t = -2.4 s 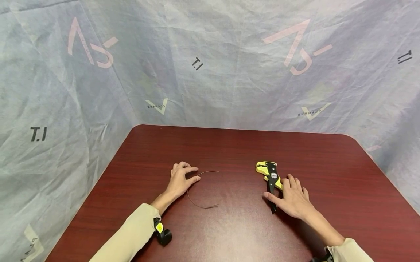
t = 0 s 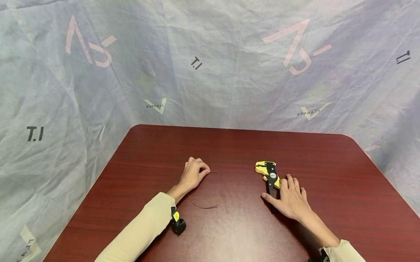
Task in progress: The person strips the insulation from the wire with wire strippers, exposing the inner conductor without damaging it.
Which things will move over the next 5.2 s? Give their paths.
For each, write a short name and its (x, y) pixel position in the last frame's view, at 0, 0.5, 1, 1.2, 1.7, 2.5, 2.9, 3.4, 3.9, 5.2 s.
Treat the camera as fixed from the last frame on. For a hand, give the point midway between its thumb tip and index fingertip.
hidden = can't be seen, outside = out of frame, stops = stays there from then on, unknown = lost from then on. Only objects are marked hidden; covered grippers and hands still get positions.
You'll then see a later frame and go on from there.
left hand: (210, 172) (210, 172) (209, 171) (208, 170) (203, 166) (203, 164) (202, 164) (202, 165) (201, 162) (204, 162)
right hand: (273, 192) (273, 192) (273, 192) (273, 193) (276, 193) (276, 194) (279, 190) (279, 188) (274, 184) (264, 188)

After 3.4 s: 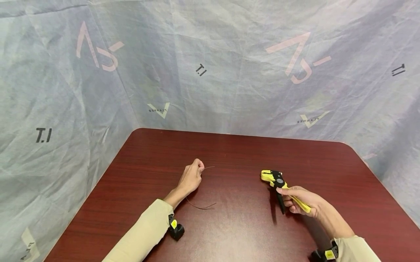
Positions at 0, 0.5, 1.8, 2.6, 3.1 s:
thin brown wire: (186, 196) (186, 195) (191, 191) (199, 188) (204, 190)
yellow and black wire stripper: (280, 186) (280, 181) (270, 178) (255, 178) (250, 179)
left hand: (204, 169) (203, 166) (207, 166) (213, 165) (217, 168)
right hand: (280, 193) (275, 189) (266, 192) (250, 196) (245, 200)

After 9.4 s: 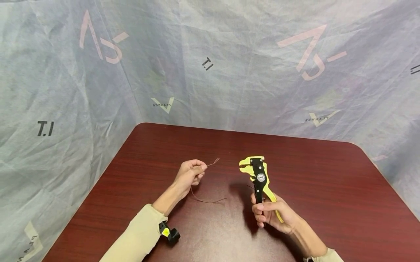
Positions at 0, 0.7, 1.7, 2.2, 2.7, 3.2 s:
yellow and black wire stripper: (261, 183) (275, 184) (282, 187) (280, 190) stops
right hand: (257, 206) (266, 203) (279, 205) (280, 206) (281, 204) (282, 203)

